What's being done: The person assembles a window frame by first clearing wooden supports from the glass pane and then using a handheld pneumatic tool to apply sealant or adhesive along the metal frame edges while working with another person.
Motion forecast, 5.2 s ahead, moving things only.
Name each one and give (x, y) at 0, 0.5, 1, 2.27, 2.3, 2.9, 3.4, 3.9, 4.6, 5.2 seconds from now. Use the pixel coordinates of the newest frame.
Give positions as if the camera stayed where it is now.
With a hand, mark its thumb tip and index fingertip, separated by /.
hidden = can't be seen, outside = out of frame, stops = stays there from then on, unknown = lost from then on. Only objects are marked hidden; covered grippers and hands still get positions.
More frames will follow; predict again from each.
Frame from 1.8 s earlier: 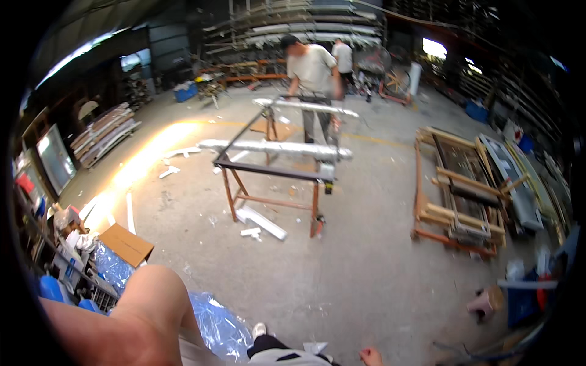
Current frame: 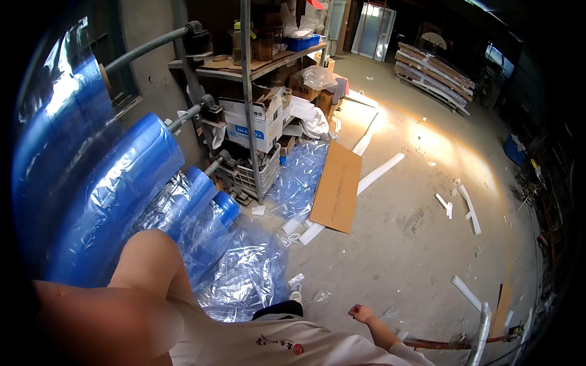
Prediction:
striped grey work glove: hidden hidden (275, 91) (332, 273) (336, 280) outside outside hidden hidden hidden
right hand: (351, 313)/(353, 312) (343, 218)/(346, 216) (281, 104)/(282, 93) (351, 287)/(353, 276) (354, 295)/(356, 284) outside outside unknown

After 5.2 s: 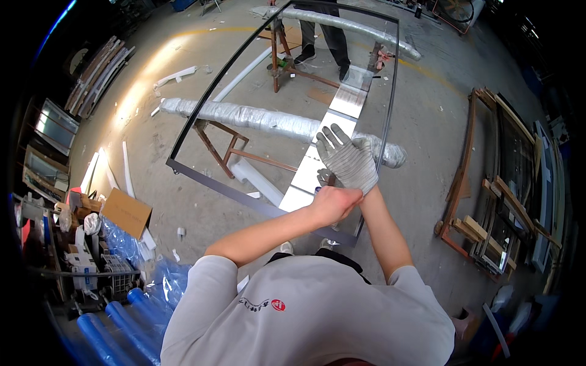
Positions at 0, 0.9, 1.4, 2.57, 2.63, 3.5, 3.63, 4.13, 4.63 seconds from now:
striped grey work glove: (325, 178) (295, 181) hidden hidden hidden hidden hidden hidden (358, 365)
black pneumatic air gun with blue hose: hidden hidden hidden hidden hidden hidden hidden (495, 281) (434, 226)
left hand: (352, 204)/(354, 200) (334, 204)/(333, 188) (349, 280)/(355, 279) outside outside unknown
right hand: (358, 140)/(336, 130) (394, 141)/(361, 106) (419, 261)/(407, 248) outside unknown

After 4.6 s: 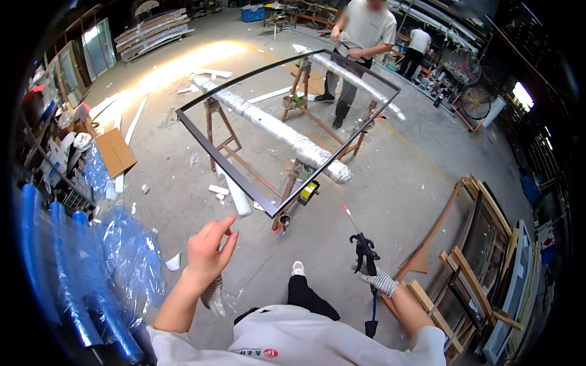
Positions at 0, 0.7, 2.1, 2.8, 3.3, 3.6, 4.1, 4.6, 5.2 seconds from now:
striped grey work glove: (213, 295) (245, 224) (291, 182) (346, 154) hidden hidden hidden hidden hidden
black pneumatic air gun with blue hose: (364, 251) (308, 194) (395, 223) (396, 176) (419, 170) (419, 194) hidden hidden (380, 170)
left hand: (239, 235)/(237, 220) (259, 200)/(251, 192) (336, 188)/(332, 185) (365, 138)/(359, 138) (381, 139)/(375, 139) (371, 167)/(364, 168) (380, 179)/(375, 185) (380, 191)/(376, 197) (397, 185)/(397, 190)
right hand: (361, 276)/(361, 262) (323, 188)/(329, 190) (390, 235)/(390, 236) (406, 176)/(406, 177) (421, 174)/(420, 179) (424, 201)/(425, 205) (422, 186)/(424, 190) (426, 190)/(429, 193) (405, 163)/(393, 167)

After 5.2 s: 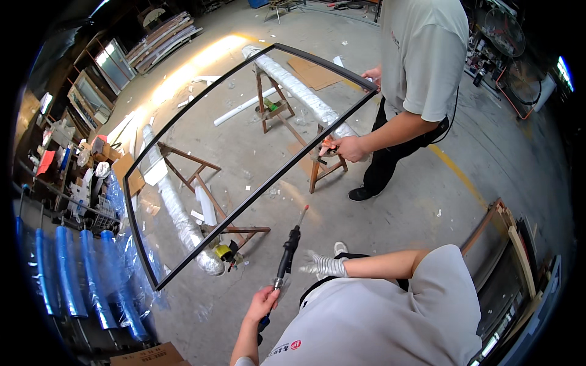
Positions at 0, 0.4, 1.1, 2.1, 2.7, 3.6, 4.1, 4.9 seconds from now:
striped grey work glove: hidden (213, 288) hidden (227, 194) (201, 233) (169, 289) (125, 177) (124, 207)
black pneumatic air gun with blue hose: (289, 250) (299, 202) (339, 121) (293, 81) (214, 177) (267, 155) (269, 165) (267, 168)
left hand: (280, 292)/(280, 297) (251, 303)/(242, 298) (235, 260)/(230, 262) (220, 191)/(217, 194) (210, 260)/(210, 264) (163, 258)/(151, 248) (121, 155)/(104, 146) (113, 178)/(97, 167)
right hand: (304, 263)/(304, 252) (285, 218)/(286, 228) (339, 113)/(329, 119) (290, 74)/(288, 82) (213, 175)/(221, 179) (263, 154)/(259, 153) (265, 172)/(259, 169) (263, 171)/(258, 172)

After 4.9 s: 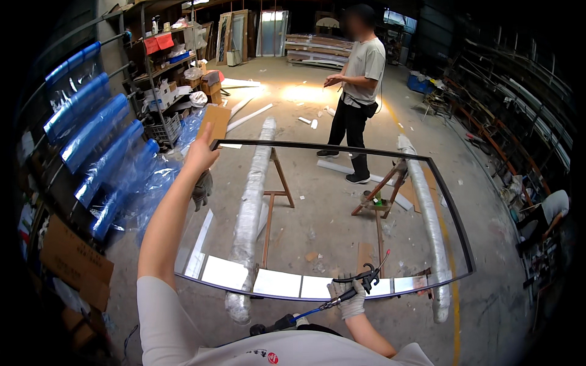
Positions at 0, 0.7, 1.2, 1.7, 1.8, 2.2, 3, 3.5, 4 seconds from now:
striped grey work glove: (202, 189) (232, 323) (198, 358) (216, 290) (219, 284) (202, 275) (258, 317) (295, 337) hidden
black pneumatic air gun with blue hose: (361, 280) (350, 263) (219, 248) (331, 208) (330, 201) (240, 177) (427, 317) (447, 321) (386, 299)
left hand: (218, 151)/(210, 121) (255, 350)/(249, 344) (219, 365)/(216, 363) (248, 297)/(244, 296) (252, 290)/(248, 290) (234, 276)/(230, 277) (300, 356)/(298, 353) (332, 352)/(328, 349) outside/(276, 365)
right hand: (356, 281)/(349, 275) (354, 254)/(345, 253) (218, 248)/(220, 255) (334, 197)/(326, 202) (332, 191)/(322, 196) (237, 178)/(240, 186) (424, 310)/(420, 319) (448, 317)/(439, 318) (376, 300)/(367, 299)

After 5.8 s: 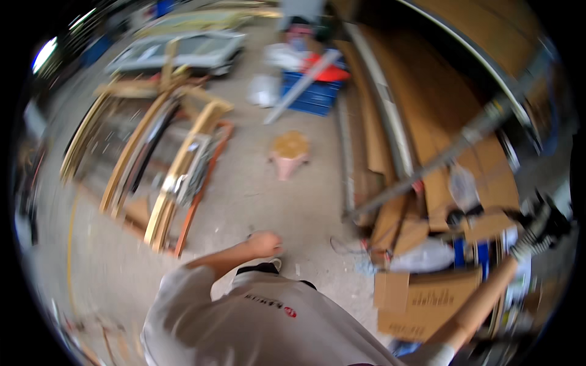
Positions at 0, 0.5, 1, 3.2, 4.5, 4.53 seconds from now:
left hand: (281, 251)/(275, 246) (278, 270)/(270, 272) (239, 290)/(236, 292) unknown

